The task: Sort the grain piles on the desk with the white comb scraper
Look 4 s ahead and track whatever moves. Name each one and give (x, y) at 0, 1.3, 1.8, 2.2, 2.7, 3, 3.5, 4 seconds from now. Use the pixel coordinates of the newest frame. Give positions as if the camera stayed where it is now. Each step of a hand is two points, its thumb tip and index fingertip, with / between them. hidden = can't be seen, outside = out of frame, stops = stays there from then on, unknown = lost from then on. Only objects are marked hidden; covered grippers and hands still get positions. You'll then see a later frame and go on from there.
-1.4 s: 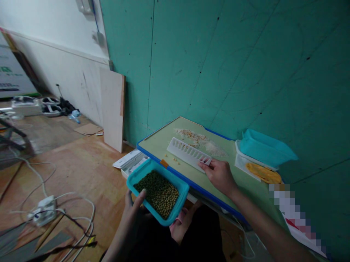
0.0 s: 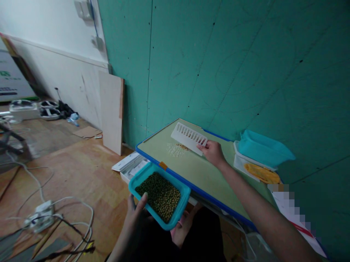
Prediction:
white comb scraper: (189, 138) (179, 143) (177, 147) (177, 150) (201, 146) (229, 172) (208, 193) (201, 172)
right hand: (197, 145)/(197, 147) (186, 151)/(186, 149) (185, 155)/(187, 152) (186, 158)/(189, 155) (208, 157)/(209, 160) (239, 185)/(241, 197) (229, 208)/(215, 202) (214, 184)/(206, 183)

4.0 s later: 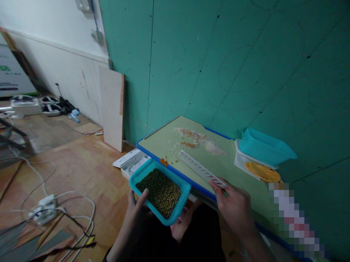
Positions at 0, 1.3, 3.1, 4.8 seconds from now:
white comb scraper: (201, 170) (181, 148) (181, 168) (186, 138)
right hand: (214, 181)/(207, 180) (192, 153)/(189, 153) (194, 175)/(189, 176) (193, 144)/(194, 143)

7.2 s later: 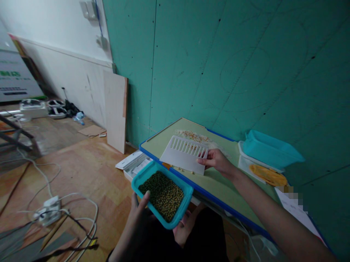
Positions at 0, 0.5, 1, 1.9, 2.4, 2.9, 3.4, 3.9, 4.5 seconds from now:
teal plastic tray of beans: (162, 194) (165, 197) (167, 198) (170, 200) (165, 197) stops
white comb scraper: (184, 155) (187, 159) (204, 158) (218, 181) (207, 180) (198, 166) (191, 168) stops
right hand: (194, 164)/(195, 161) (198, 167)/(199, 165) (214, 167)/(217, 172) (231, 198)/(223, 197) (222, 195)/(212, 195) (210, 177)/(206, 180) (205, 179)/(200, 180) stops

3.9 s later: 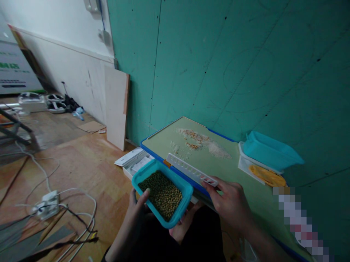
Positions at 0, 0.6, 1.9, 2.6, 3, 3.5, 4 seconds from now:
white comb scraper: (192, 170) (193, 169) (196, 156) (190, 157) (186, 159) (183, 164) (179, 174)
right hand: (204, 181)/(199, 181) (206, 180)/(200, 181) (208, 166)/(203, 168) (202, 166)/(199, 169) (199, 166)/(195, 170) (198, 174)/(192, 175) (200, 185)/(188, 182)

